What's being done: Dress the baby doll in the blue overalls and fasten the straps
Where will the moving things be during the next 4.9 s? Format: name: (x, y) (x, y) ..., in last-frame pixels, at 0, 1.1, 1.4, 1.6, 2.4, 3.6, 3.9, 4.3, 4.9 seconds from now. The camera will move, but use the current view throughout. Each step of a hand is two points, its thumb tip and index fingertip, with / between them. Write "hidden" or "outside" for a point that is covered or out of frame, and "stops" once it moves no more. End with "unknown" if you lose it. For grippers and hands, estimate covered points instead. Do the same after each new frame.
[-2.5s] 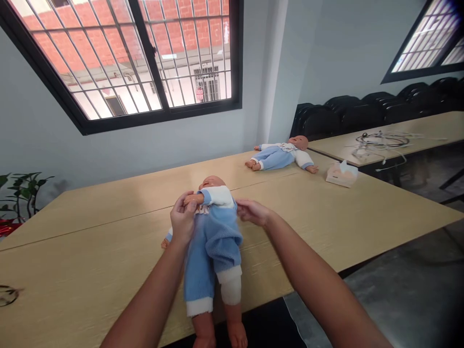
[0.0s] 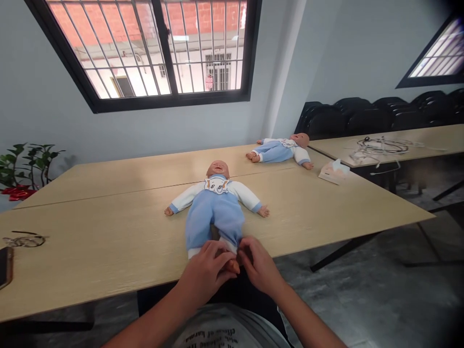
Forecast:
left hand: (231, 272)/(236, 257) (191, 258)/(192, 258) (193, 257)/(193, 257) (192, 257)/(192, 260) (201, 278)/(203, 252) (197, 191)/(197, 190) (209, 177)/(211, 171) (205, 179)/(207, 180) (210, 200)/(216, 189)
right hand: (242, 252)/(239, 251) (198, 268)/(197, 261) (198, 274)/(196, 265) (221, 259)/(217, 256) (230, 249)/(231, 255) (242, 191)/(241, 190) (229, 176)/(227, 174) (237, 178)/(241, 185) (228, 181)/(231, 174)

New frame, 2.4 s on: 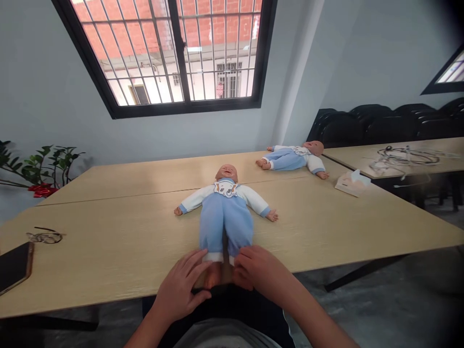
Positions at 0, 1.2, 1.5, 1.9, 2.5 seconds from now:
left hand: (208, 291)/(211, 263) (206, 197)/(206, 196) (219, 184)/(221, 177) (214, 185)/(216, 186) (219, 207)/(225, 197)
right hand: (239, 262)/(240, 269) (252, 200)/(250, 198) (238, 183)/(237, 181) (247, 186)/(250, 193) (238, 188)/(241, 181)

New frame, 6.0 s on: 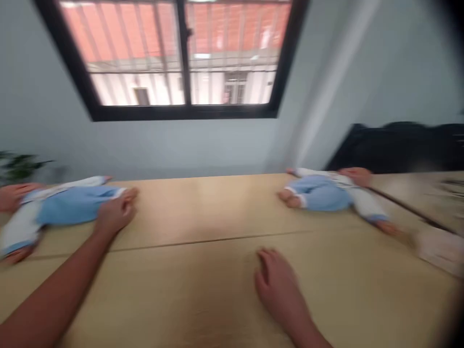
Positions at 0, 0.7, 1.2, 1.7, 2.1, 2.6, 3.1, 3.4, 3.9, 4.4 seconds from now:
baby doll in white top: (330, 190) (335, 193) (336, 193) (316, 204) (283, 232) (254, 295) (256, 341) (250, 313) (239, 281) (243, 280)
blue fleece overalls: (321, 193) (327, 196) (326, 196) (307, 210) (274, 243) (252, 327) outside outside (240, 309) (243, 309)
left hand: (131, 202)/(133, 195) (192, 245)/(192, 240) (192, 243)/(192, 242) (190, 245)/(192, 244) (192, 252)/(195, 248) outside outside/(214, 339) (220, 246)/(228, 238) (222, 244)/(221, 243) (221, 242)/(211, 256)
right hand: (262, 271)/(259, 257) (317, 196)/(325, 201) (307, 202)/(332, 202) (309, 229)/(316, 213) (301, 297)/(292, 254) outside/(276, 345) outside (233, 251)/(226, 248) (223, 253)/(215, 246) (230, 239)/(234, 260)

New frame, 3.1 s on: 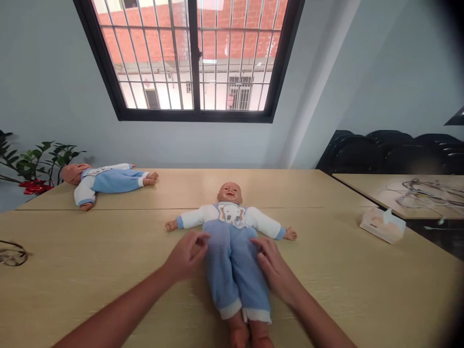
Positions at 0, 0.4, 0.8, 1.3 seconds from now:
baby doll in white top: (231, 237) (231, 237) (227, 224) (228, 220)
blue fleece overalls: (233, 257) (233, 258) (226, 237) (227, 233)
left hand: (205, 245)/(209, 237) (216, 205)/(222, 202) (217, 205)/(217, 206) (216, 198)/(210, 210)
right hand: (258, 253)/(249, 241) (223, 201)/(219, 201) (217, 204)/(213, 203) (222, 196)/(224, 210)

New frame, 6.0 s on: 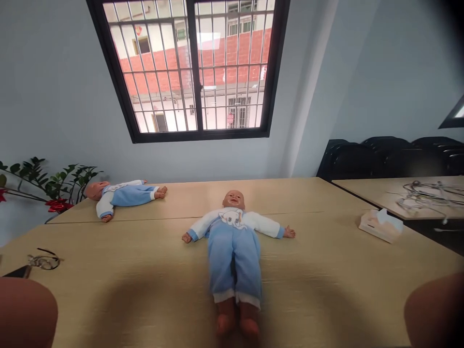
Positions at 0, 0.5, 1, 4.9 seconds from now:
baby doll in white top: (233, 239) (233, 239) (230, 239) (230, 229)

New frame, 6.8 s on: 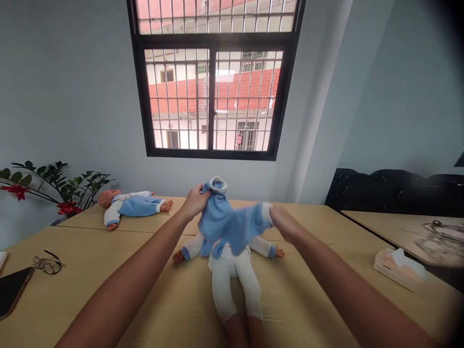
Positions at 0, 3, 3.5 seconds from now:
blue fleece overalls: (229, 220) (238, 332) (238, 332)

